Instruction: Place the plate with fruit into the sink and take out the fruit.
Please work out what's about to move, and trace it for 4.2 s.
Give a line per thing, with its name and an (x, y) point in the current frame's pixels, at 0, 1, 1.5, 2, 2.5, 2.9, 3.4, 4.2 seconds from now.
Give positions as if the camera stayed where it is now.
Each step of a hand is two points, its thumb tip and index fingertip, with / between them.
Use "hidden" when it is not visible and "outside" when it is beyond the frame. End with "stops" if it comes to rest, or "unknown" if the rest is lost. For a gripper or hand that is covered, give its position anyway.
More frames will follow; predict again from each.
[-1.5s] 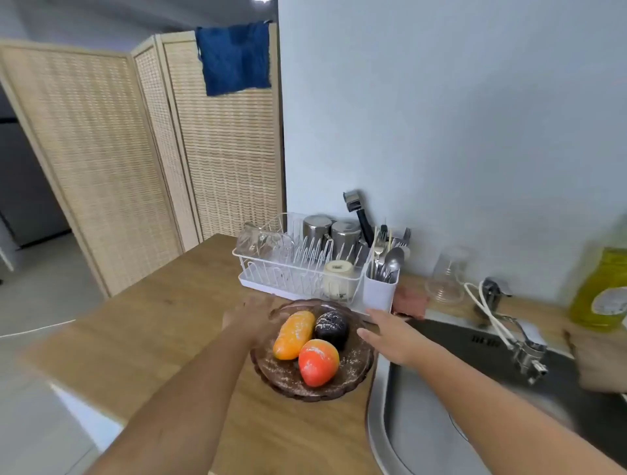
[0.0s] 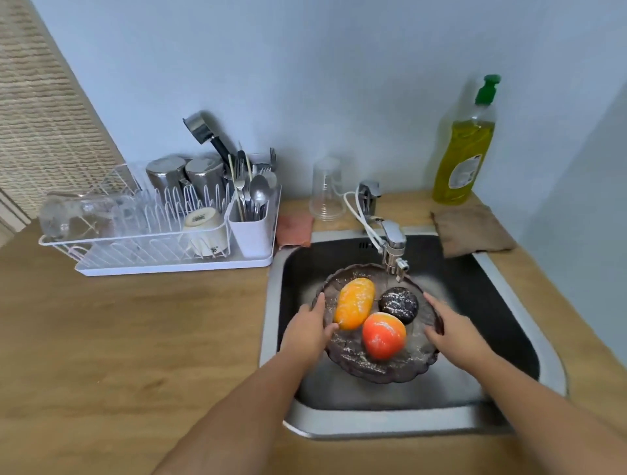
dark scalloped glass plate: (377, 325) (361, 330) stops
yellow mango: (354, 303) (341, 307) (341, 307) (341, 307) (341, 307) (341, 307) (341, 307) (348, 308)
red-orange round fruit: (383, 336) (367, 339) (370, 341) (393, 287) (430, 280) stops
dark avocado: (398, 305) (375, 306) (376, 308) (435, 292) (441, 305) (443, 303) stops
left hand: (337, 321)/(320, 289) (364, 333)/(352, 302) (369, 357)/(365, 316) (394, 301)/(384, 270) (426, 294)/(428, 262) (429, 296)/(426, 261) (344, 295)/(348, 270) (338, 317)/(343, 286)
right hand: (422, 329)/(424, 291) (392, 312)/(394, 285) (378, 323)/(378, 289) (429, 311)/(441, 277) (440, 321)/(450, 294) (444, 315)/(457, 286) (385, 310)/(390, 285) (352, 328)/(360, 288)

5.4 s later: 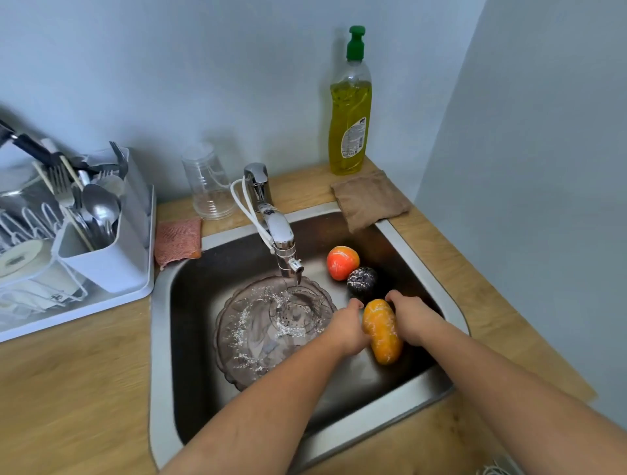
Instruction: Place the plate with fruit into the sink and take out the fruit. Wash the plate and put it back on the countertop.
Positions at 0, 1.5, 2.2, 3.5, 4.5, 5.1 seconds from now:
dark scalloped glass plate: (276, 331) (276, 331) (276, 331) (249, 342) (262, 345) (275, 368)
left hand: (372, 336)/(362, 305) (276, 217)/(288, 205) (254, 305)/(238, 286) (194, 326)/(207, 280) (211, 344)/(209, 298) (214, 354)/(217, 303)
right hand: (396, 322)/(387, 300) (255, 159)/(246, 158) (311, 280)/(306, 282) (265, 344)/(267, 310) (266, 320)/(272, 285) (238, 308)/(241, 280)

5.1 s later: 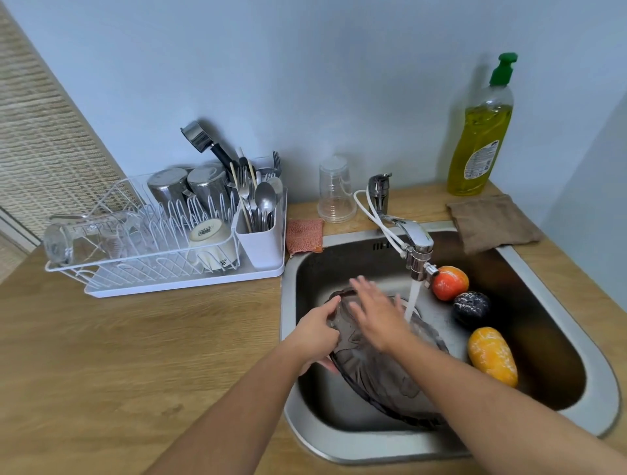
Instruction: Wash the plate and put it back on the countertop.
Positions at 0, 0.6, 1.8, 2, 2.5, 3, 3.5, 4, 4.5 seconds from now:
dark scalloped glass plate: (384, 362) (362, 319) (378, 315) (386, 321) (371, 320) (362, 315) (371, 315) (381, 329) (365, 324)
left hand: (333, 335)/(337, 293) (322, 308)/(322, 267) (330, 306)/(330, 268) (336, 310)/(336, 272) (328, 309)/(324, 274) (316, 306)/(316, 267) (323, 310)/(319, 272) (327, 315)/(326, 278) (321, 310)/(320, 271)
right hand: (351, 302)/(354, 279) (375, 346)/(375, 315) (398, 319)/(397, 289) (353, 299)/(357, 264) (368, 307)/(371, 274) (379, 351)/(373, 325) (334, 337)/(335, 304) (342, 302)/(352, 264) (362, 317)/(366, 285)

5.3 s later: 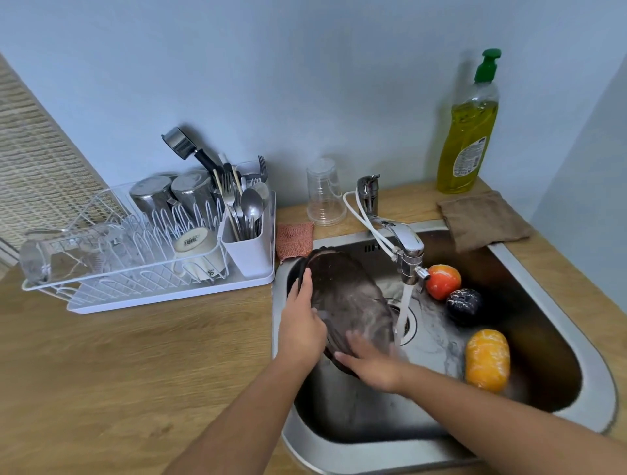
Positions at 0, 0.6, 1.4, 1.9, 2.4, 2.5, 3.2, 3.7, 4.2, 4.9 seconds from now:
dark scalloped glass plate: (348, 310) (366, 334) (397, 324) (431, 315) (435, 313) (439, 317) (424, 353) (417, 309) (410, 296) (412, 349)
left hand: (309, 308)/(307, 264) (317, 320)/(314, 280) (379, 329)/(359, 295) (406, 349)/(387, 319) (460, 364)/(456, 330) (418, 360)/(410, 330) (442, 316)/(428, 273) (466, 340)/(455, 317) (458, 346)/(465, 316) (381, 290)/(352, 265)
right hand: (337, 353)/(346, 330) (362, 303)/(366, 265) (453, 318)/(444, 282) (496, 301)/(483, 262) (508, 300)/(491, 260) (513, 303)/(492, 261) (499, 329)/(480, 292) (483, 300)/(472, 263) (475, 286)/(467, 250) (480, 325)/(466, 285)

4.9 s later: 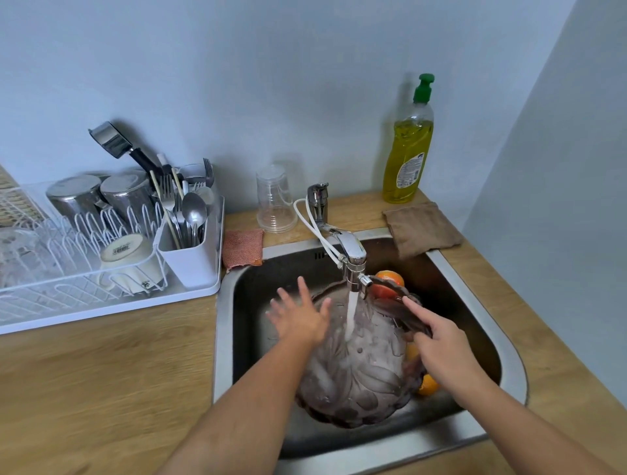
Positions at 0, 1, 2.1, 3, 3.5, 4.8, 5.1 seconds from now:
dark scalloped glass plate: (358, 355) (344, 367) (358, 330) (363, 320) (356, 343) (363, 322) (345, 335)
left hand: (329, 297)/(302, 273) (349, 298)/(330, 272) (325, 335)/(306, 303) (386, 373)/(381, 348) (325, 324)/(295, 299) (319, 346)/(318, 312) (295, 345)/(287, 305)
right hand: (418, 328)/(405, 290) (404, 338)/(388, 298) (412, 313)/(402, 278) (421, 311)/(412, 278) (412, 327)/(399, 289) (419, 322)/(414, 290) (370, 332)/(377, 297)

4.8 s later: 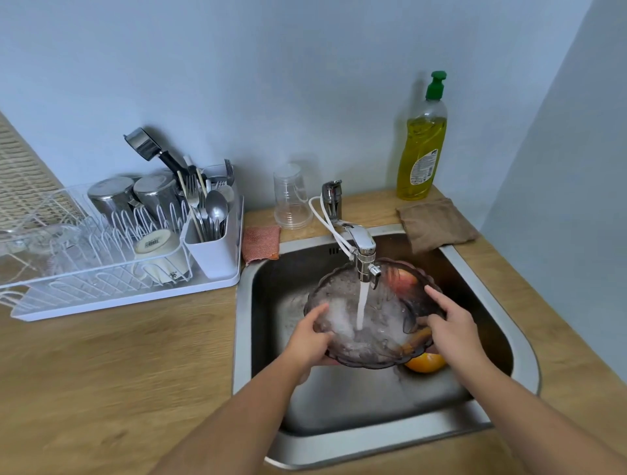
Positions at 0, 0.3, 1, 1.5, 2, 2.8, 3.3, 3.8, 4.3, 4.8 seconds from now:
dark scalloped glass plate: (374, 313) (357, 325) (333, 333) (323, 327) (360, 327) (379, 317) (366, 347) (362, 322) (320, 326) (290, 307)
left hand: (332, 335)/(332, 304) (309, 333)/(302, 296) (285, 335)/(279, 296) (280, 332)/(272, 291) (316, 342)/(305, 310) (364, 354)/(354, 325) (372, 309)/(361, 278) (378, 348)/(367, 339) (282, 321)/(280, 292) (246, 288)/(268, 239)
right hand: (430, 314)/(425, 283) (382, 323)/(390, 290) (349, 313)/(353, 277) (325, 313)/(322, 279) (419, 315)/(404, 281) (442, 308)/(436, 269) (429, 333)/(421, 292) (422, 326)/(422, 292) (355, 360)/(354, 346) (301, 361)/(322, 331)

